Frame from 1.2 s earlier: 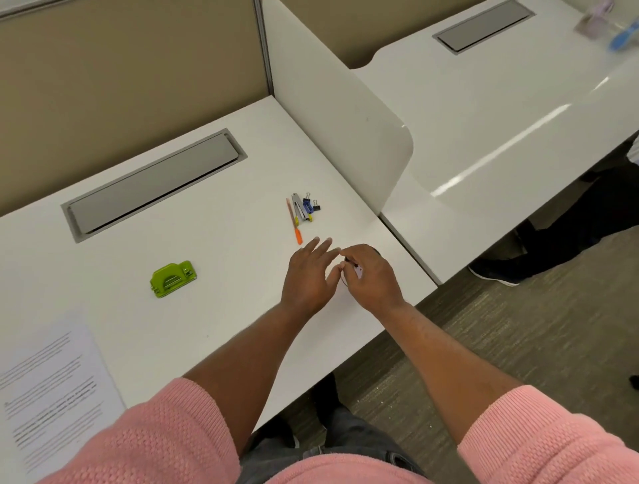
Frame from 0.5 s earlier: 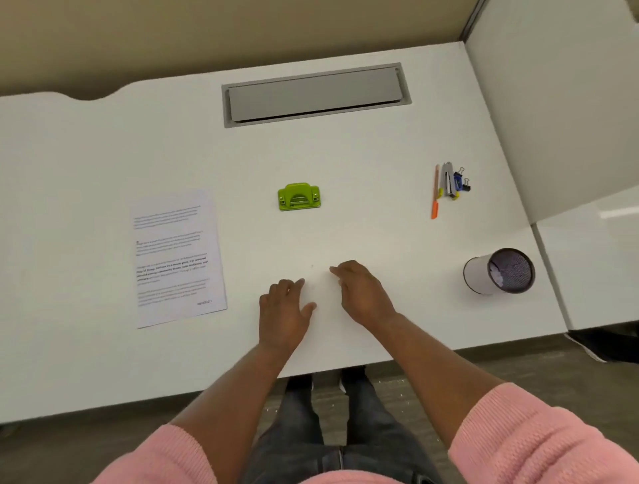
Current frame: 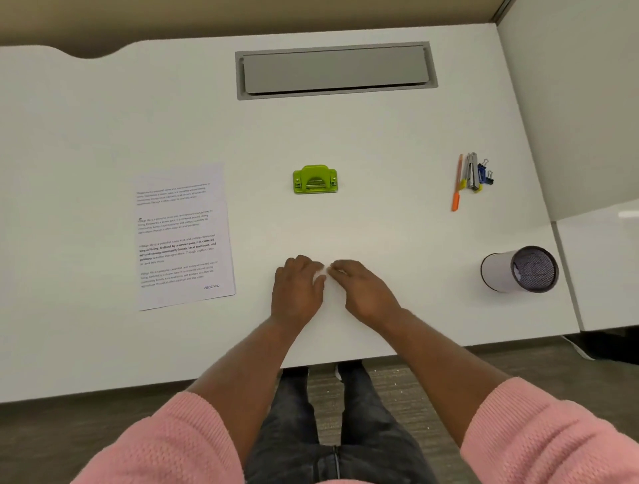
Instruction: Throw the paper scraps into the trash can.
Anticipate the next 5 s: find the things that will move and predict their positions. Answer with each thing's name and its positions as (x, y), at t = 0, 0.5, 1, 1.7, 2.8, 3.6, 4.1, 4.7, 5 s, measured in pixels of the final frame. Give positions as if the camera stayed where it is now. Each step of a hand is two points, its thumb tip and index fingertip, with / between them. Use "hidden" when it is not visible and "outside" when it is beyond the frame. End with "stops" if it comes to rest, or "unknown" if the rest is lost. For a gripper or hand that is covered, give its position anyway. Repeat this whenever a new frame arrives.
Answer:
tiny white paper scraps: (326, 270) (326, 270) (326, 270) (326, 270) (348, 260) (415, 257) (587, 261) (609, 277) (606, 276)
left hand: (321, 277)/(318, 267) (326, 287)/(315, 255) (317, 282)/(305, 251) (316, 277)/(311, 259) (320, 269)/(319, 273) (366, 259)/(364, 261) (520, 247)/(510, 245) (548, 258)/(537, 262) (542, 258)/(540, 261)
right hand: (352, 287)/(336, 266) (327, 300)/(342, 263) (326, 324)/(325, 285) (336, 272)/(335, 255) (360, 275)/(348, 267) (406, 272)/(398, 264) (530, 272)/(535, 265) (557, 272)/(548, 274) (555, 273)/(550, 274)

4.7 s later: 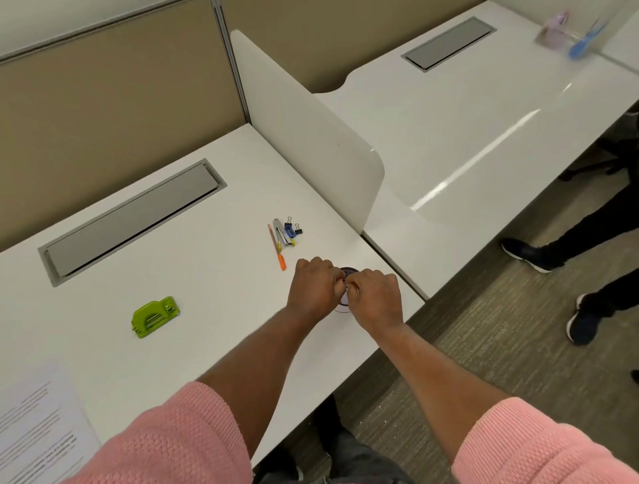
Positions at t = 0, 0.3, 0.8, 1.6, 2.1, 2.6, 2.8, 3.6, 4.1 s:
tiny white paper scraps: hidden hidden hidden (237, 371) (237, 371) (230, 376) (230, 379) (325, 318) (355, 287)
left hand: (337, 279)/(337, 283) (333, 282)/(337, 282) (326, 289)/(325, 290) (197, 403)/(193, 395) (185, 406)/(185, 397) (185, 407)/(185, 396) (183, 409)/(184, 397) (283, 342)/(265, 304) (355, 305)/(331, 264)
right hand: (353, 283)/(352, 287) (353, 284)/(351, 286) (349, 292)/(348, 289) (235, 372)/(233, 370) (205, 387)/(208, 382) (206, 388)/(209, 396) (205, 392)/(208, 394) (302, 331)/(303, 333) (356, 289)/(353, 295)

